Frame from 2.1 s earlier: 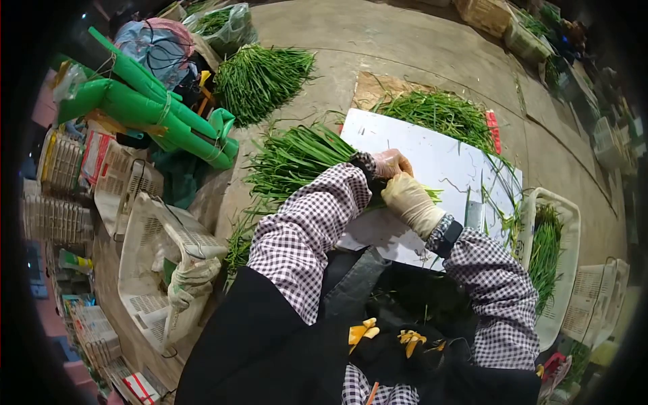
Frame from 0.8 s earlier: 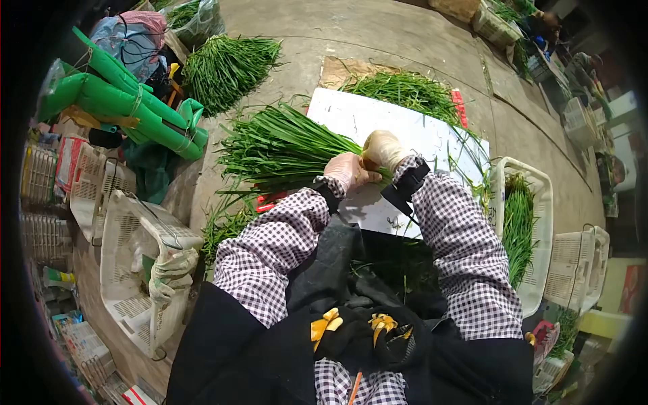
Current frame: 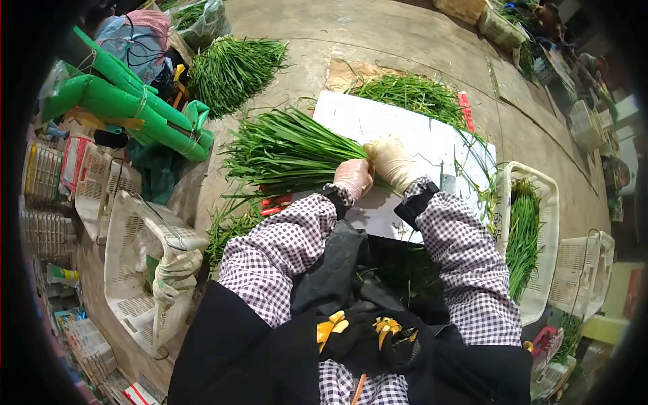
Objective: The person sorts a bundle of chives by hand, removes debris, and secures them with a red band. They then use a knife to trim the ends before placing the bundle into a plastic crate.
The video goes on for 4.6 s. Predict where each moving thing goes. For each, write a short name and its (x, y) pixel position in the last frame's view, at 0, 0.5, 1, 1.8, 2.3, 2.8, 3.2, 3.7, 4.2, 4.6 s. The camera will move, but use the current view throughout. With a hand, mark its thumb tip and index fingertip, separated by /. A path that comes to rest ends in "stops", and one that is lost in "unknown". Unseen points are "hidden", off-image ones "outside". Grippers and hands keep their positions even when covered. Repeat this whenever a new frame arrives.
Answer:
chive bundle with red band: (309, 154) (305, 145) (306, 150) (323, 150) (435, 122) (365, 97) (356, 180) (357, 174) (359, 172) (344, 164)
left hand: (367, 173)/(362, 174) (366, 159)/(360, 158) (366, 148)/(353, 151) (312, 166)/(325, 159) (422, 162)/(424, 133) (374, 150)/(386, 137) (351, 210)/(352, 213) (395, 213)/(413, 174) (390, 209)/(408, 176) (373, 205)/(391, 170)
right hand: (371, 155)/(371, 155) (379, 167)/(379, 165) (372, 175)/(381, 171) (352, 200)/(369, 161) (416, 172)/(432, 145) (402, 169)/(432, 125) (440, 181)/(441, 174) (438, 177)/(440, 166) (436, 184)/(440, 175) (399, 195)/(402, 182)

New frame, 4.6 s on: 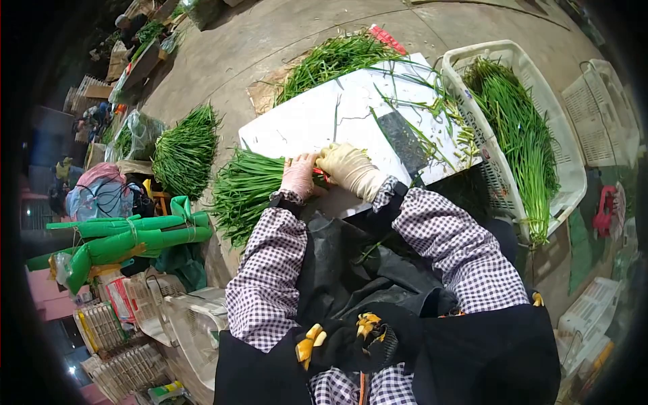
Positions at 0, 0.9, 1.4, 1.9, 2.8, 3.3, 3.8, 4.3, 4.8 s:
chive bundle with red band: (269, 182) (260, 185) (261, 186) (260, 186) (283, 180) (293, 182) (297, 183) (291, 178) (291, 176)
cleaver with black handle: (405, 145) (405, 145) (405, 145) (405, 145) (405, 145) (405, 146) (389, 152) (408, 146) (410, 145)
left hand: (322, 194)/(317, 155) (326, 190)/(314, 148) (324, 189)/(316, 154) (327, 183)/(314, 150) (349, 187)/(341, 142) (348, 182)/(345, 154) (355, 181)/(348, 147) (352, 157)/(351, 150) (352, 151)/(349, 146)
right hand: (331, 173)/(324, 161) (311, 179)/(309, 167) (317, 166)/(310, 163) (322, 180)/(319, 175) (399, 171)/(405, 162) (421, 188)/(425, 177) (389, 208)/(399, 191) (412, 185)/(423, 171) (362, 154)/(373, 138)

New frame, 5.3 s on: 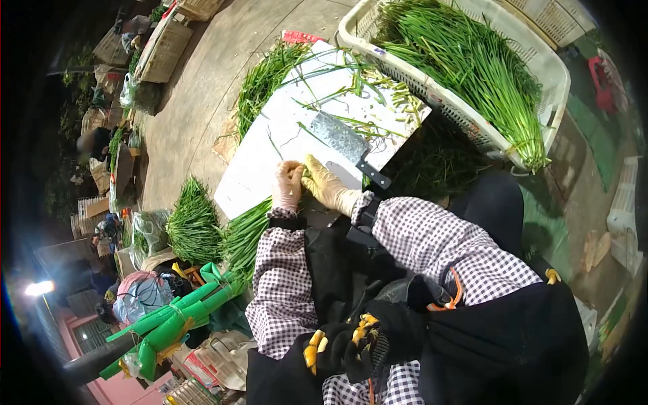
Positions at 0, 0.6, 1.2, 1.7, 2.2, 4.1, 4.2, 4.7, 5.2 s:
chive bundle with red band: (258, 221) (265, 217) (267, 222) (267, 220) (267, 215) (245, 231) (232, 253) (358, 268) (573, 258)
cleaver with black handle: (342, 140) (342, 139) (336, 186) (322, 181) (327, 184) (356, 171) (356, 171) hidden hidden
left hand: (300, 167)/(296, 161) (321, 192)/(302, 169) (319, 187)/(301, 175) (321, 189)/(303, 173) (319, 187)/(302, 171) (246, 239)/(229, 219) (250, 274)/(218, 243) (420, 404)/(378, 309) (360, 288)/(361, 266)
right hand: (311, 161)/(306, 154) (368, 168)/(366, 159) (358, 215)/(360, 200) (353, 218)/(353, 200) (346, 201)/(351, 193) (352, 228)/(346, 198) (321, 269)/(305, 219) (392, 390)/(419, 299) unknown

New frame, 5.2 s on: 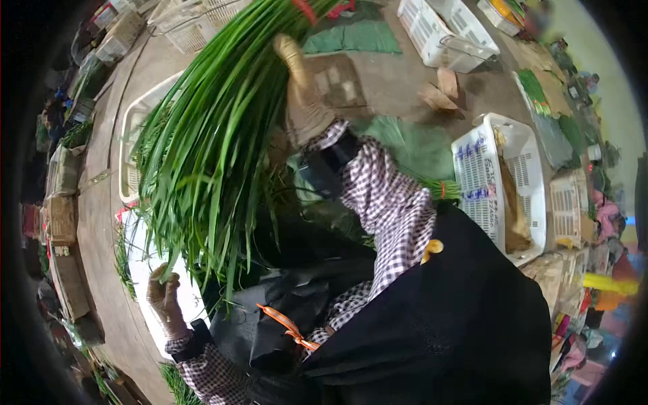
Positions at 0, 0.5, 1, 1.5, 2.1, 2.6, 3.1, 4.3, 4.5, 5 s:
chive bundle with red band: (225, 116) (375, 145) (407, 165) (406, 164) (402, 156) (402, 156) (402, 156) (402, 156) (402, 156) (399, 163)
left hand: (171, 278)/(162, 265) (159, 248)/(151, 239) (147, 275)/(141, 271) (137, 266)/(131, 262) (159, 241)/(154, 238) (165, 245)/(161, 241) (171, 248)/(167, 246) (176, 253)/(173, 251) (173, 259)/(171, 257) (178, 254)/(175, 253)
right hand: (284, 42)/(260, 39) (413, 132)/(410, 131) (436, 157)/(432, 173) (419, 171)/(428, 174) (422, 184)/(420, 178) (423, 196)/(422, 196) (399, 170)/(397, 165) (312, 180)/(314, 180) (378, 147)/(377, 148) (412, 172)/(410, 150)

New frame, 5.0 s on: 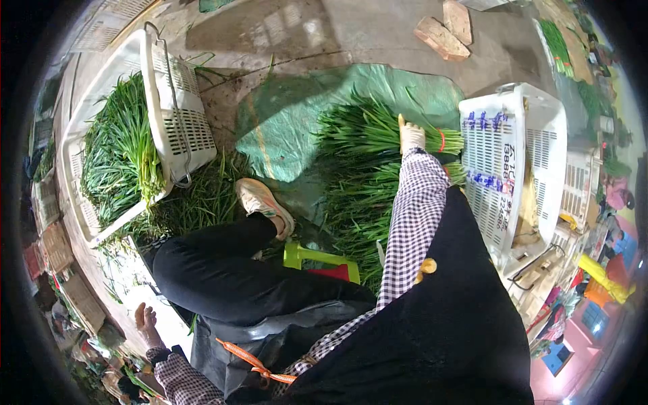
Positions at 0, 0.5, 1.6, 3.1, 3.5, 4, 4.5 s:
chive bundle with red band: (387, 133) (389, 158) hidden hidden hidden hidden hidden
loose bunch of chives: (130, 147) (130, 147) (130, 147) (86, 181) (89, 318) (137, 312) (137, 312)
left hand: (146, 310)/(144, 304) (148, 316)/(146, 311) (136, 326)/(131, 318) (89, 187)/(99, 190) (108, 322)/(104, 316) (160, 325)/(164, 319) (127, 312)/(141, 304)
right hand: (405, 145)/(403, 115) (404, 160)/(405, 162) (120, 185)/(120, 178) (86, 170)/(95, 180) (99, 322)/(88, 299) (129, 298)/(128, 287) (134, 304)/(138, 294)

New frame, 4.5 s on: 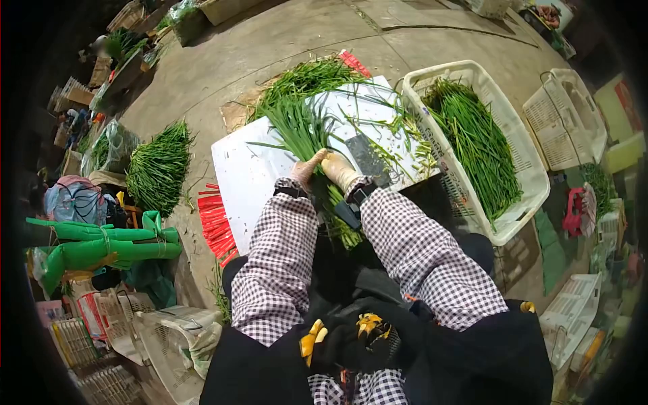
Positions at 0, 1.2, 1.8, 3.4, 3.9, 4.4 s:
loose bunch of chives: (317, 162) (299, 136) (296, 139) (322, 171) (444, 214) (475, 195)
left hand: (323, 151)/(313, 160) (338, 172)/(311, 132) (332, 161)/(323, 126) (292, 168)/(283, 157) (362, 203)/(360, 192) (379, 210)/(395, 203)
right hand: (324, 157)/(328, 159) (283, 139)/(278, 111) (265, 154)/(259, 110) (311, 137)/(306, 113) (478, 168)/(464, 146) (587, 137)/(574, 139)

